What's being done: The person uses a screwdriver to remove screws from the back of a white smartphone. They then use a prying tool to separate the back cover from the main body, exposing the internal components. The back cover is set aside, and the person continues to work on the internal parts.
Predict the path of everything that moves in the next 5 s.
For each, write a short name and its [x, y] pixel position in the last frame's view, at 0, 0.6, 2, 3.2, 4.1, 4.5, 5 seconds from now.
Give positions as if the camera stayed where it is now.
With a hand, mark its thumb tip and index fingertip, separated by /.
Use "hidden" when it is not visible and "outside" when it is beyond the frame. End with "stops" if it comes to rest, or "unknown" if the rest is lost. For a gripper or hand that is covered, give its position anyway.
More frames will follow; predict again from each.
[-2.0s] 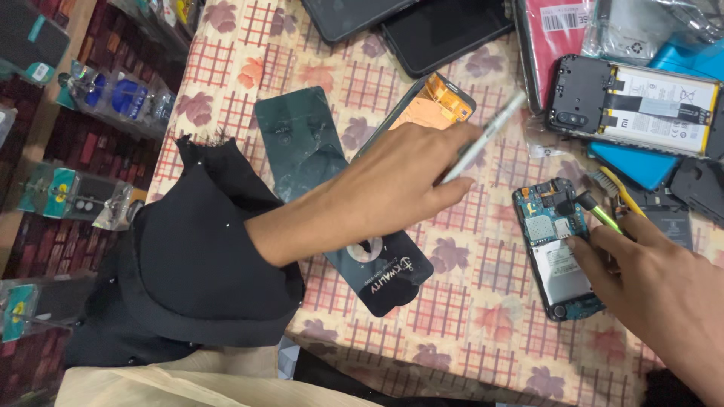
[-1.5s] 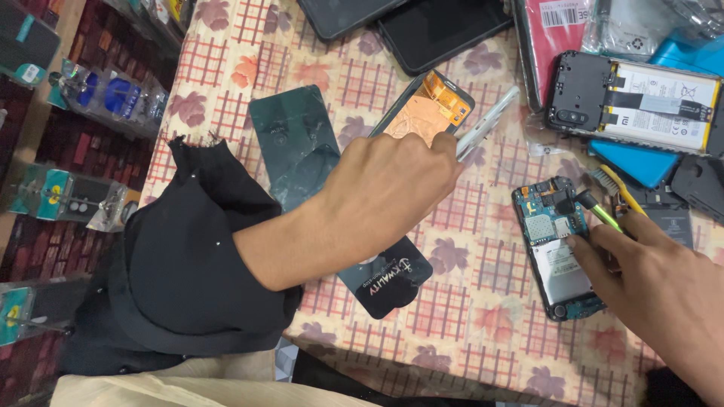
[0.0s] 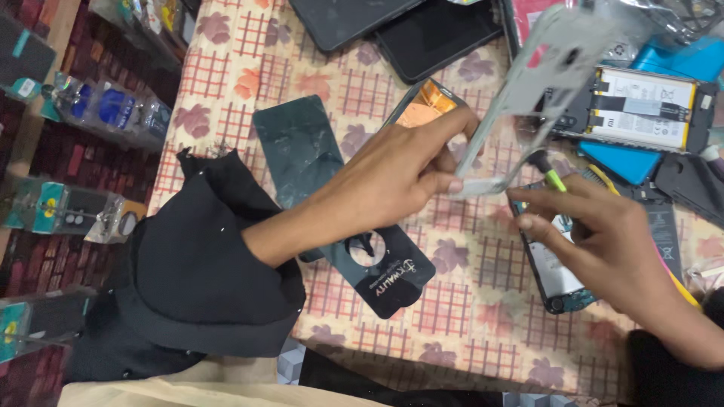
white phone back frame: [529, 102] [538, 240] [485, 271] [410, 43] [395, 39] stops
green and black screwdriver: [557, 181] [573, 175] [548, 209] [538, 210] [429, 196] [438, 200] [416, 230]
left hand: [457, 181]/[472, 135] [448, 194]/[462, 192] [444, 229]/[434, 235] [395, 123]/[380, 113] [387, 113]/[371, 100] stops
right hand: [524, 226]/[517, 195] [520, 210]/[531, 180] [527, 220]/[509, 200] [533, 246]/[522, 233] [425, 225]/[406, 206] [438, 225]/[425, 212] [432, 253]/[410, 240]

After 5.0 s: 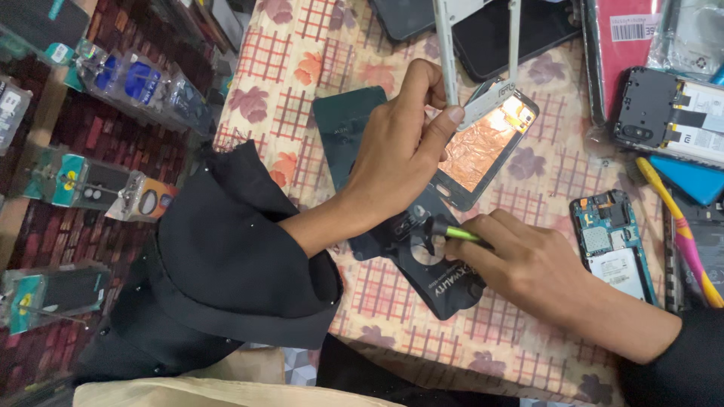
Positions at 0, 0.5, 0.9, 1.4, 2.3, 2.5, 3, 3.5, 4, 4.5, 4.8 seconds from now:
white phone back frame: [480, 32] [474, 29] [473, 39] [460, 36] [464, 39] [463, 39] [467, 39] [465, 44] [469, 46] [476, 47] [502, 60]
green and black screwdriver: [464, 234] [457, 222] [512, 176] [460, 205] [420, 220] [419, 220] [496, 174] [544, 179] [579, 170] [511, 208] [575, 203]
left hand: [458, 109]/[442, 92] [456, 114]/[438, 101] [451, 116]/[433, 102] [452, 113]/[436, 104] [452, 111]/[439, 102] [452, 111]/[439, 100] [449, 115]/[439, 103] [451, 117]/[440, 102] [453, 118]/[444, 104] [456, 124]/[444, 107] [467, 142]/[458, 126]
right hand: [479, 258]/[457, 243] [476, 252]/[449, 238] [506, 215]/[491, 203] [456, 239]/[440, 219] [425, 247]/[417, 231] [415, 248]/[422, 234] [462, 221]/[465, 207] [525, 221]/[521, 205] [568, 208]/[565, 198] [511, 242]/[491, 220] [565, 241]/[531, 217]

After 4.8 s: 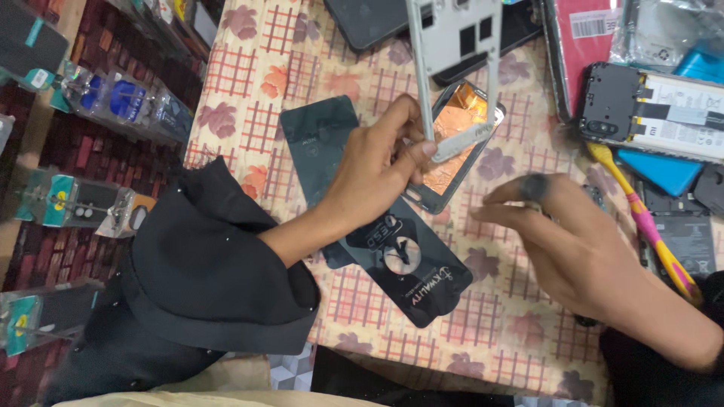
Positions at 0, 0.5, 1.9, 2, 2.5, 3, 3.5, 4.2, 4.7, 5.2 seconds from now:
white phone back frame: [457, 62] [499, 108] [492, 144] [497, 147] [535, 180] [547, 206] [505, 126] [446, 95] [455, 98] [503, 125]
green and black screwdriver: [536, 198] [684, 260] [639, 282] [639, 285] [687, 192] [635, 206] [610, 209] [560, 203] [597, 207] [639, 244]
left hand: [431, 144]/[422, 128] [462, 188]/[457, 176] [479, 209]/[476, 198] [482, 212]/[495, 195] [489, 228]/[502, 220] [492, 253]/[511, 244] [473, 181]/[484, 174] [461, 141]/[462, 97] [466, 177]/[470, 110] [477, 189]/[476, 120]
right hand: [531, 236]/[493, 214] [616, 255]/[633, 212] [709, 324]/[617, 260] [719, 332]/[620, 261] [642, 199]/outside [604, 205]/[619, 203] [561, 219]/[580, 206] [540, 227]/[553, 195] [555, 222]/[635, 189] [583, 252]/[698, 245]

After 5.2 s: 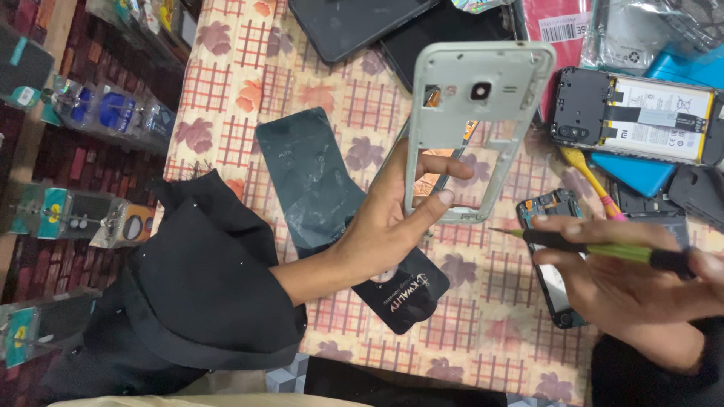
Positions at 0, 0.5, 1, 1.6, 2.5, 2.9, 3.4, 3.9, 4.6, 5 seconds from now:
white phone back frame: [469, 133] [465, 128] [467, 128] [466, 132] [513, 234] [513, 185] [492, 170] [490, 166] [483, 163] [484, 159]
green and black screwdriver: [605, 249] [605, 284] [599, 292] [603, 298] [558, 283] [472, 260] [457, 288] [458, 271] hidden hidden
left hand: [447, 196]/[442, 129] [457, 221]/[442, 137] [451, 222]/[422, 128] [449, 225]/[429, 140] [442, 241]/[463, 216] [446, 227]/[447, 200] [446, 220]/[439, 177] [444, 222]/[440, 165] [443, 219]/[428, 176] [445, 219]/[428, 176]
right hand: [557, 256]/[656, 251] [565, 299]/[570, 255] [635, 328]/[560, 266] [549, 300]/[566, 261] [519, 298]/[509, 286] [470, 270]/[459, 260] [459, 265]/[441, 276] [461, 273]/[442, 265] [466, 270]/[480, 273] [461, 260]/[472, 271]

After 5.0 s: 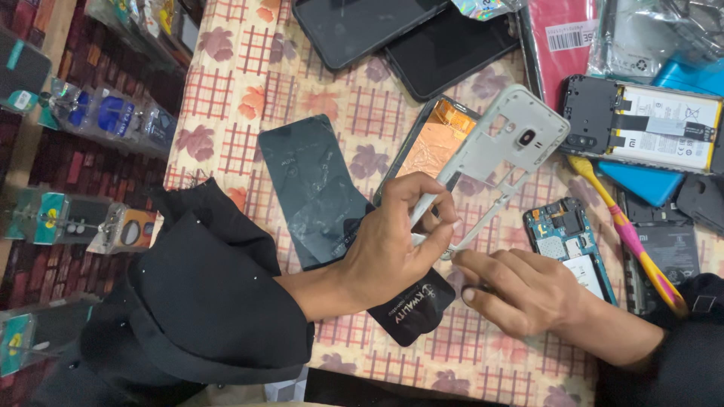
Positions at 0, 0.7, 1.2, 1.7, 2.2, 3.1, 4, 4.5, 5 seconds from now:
white phone back frame: [490, 170] [465, 127] [463, 128] [387, 67] [347, 58] [364, 71] [378, 76] [366, 75] [366, 75]
green and black screwdriver: hidden hidden hidden hidden hidden [710, 296] [628, 298] outside outside
left hand: [450, 229]/[434, 185] [434, 185]/[412, 140] [429, 179]/[427, 155] [371, 108]/[369, 93] [330, 92]/[323, 38] [363, 124]/[350, 75] [376, 139]/[362, 62] [407, 181]/[411, 127] [411, 179]/[422, 141]
right hand: [465, 270]/[477, 281] [468, 265]/[456, 250] [603, 276]/[589, 238] [584, 336]/[606, 263] [553, 329]/[594, 237] [617, 319]/[708, 273] [549, 317]/[637, 256] [694, 295]/outside outside

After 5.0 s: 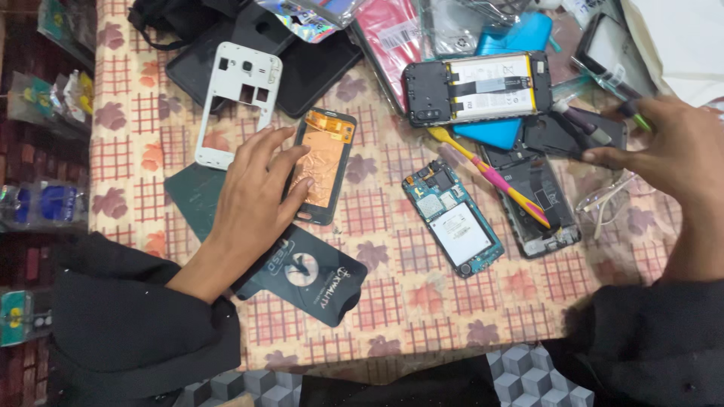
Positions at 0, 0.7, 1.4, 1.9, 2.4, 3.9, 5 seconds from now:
green and black screwdriver: [639, 120] [635, 113] [571, 177] [650, 132] [465, 200] [629, 144] hidden
yellow and pink toothbrush: [493, 177] [493, 177] [531, 164] [612, 148] [604, 161] hidden [622, 41]
blue circuit board: [433, 190] [433, 190] [433, 190] [433, 190] [426, 195] [582, 128] [571, 128]
black phone chassis with white label: [452, 220] [452, 220] [452, 220] [452, 220] [452, 220] [417, 232] [415, 231]
purple and white screwdriver: [584, 124] [603, 110] stops
left hand: [306, 184]/[301, 149] [309, 192]/[306, 156] [310, 192]/[305, 159] [312, 191]/[308, 158] [360, 225]/[367, 208] [399, 296]/[412, 277] [401, 292]/[408, 278]
right hand: [596, 163]/[620, 120] [595, 132]/[619, 121] [545, 181]/[552, 173] [613, 151]/[630, 138] [453, 217]/[445, 182] [561, 198]/[563, 174] [561, 228]/[537, 197]

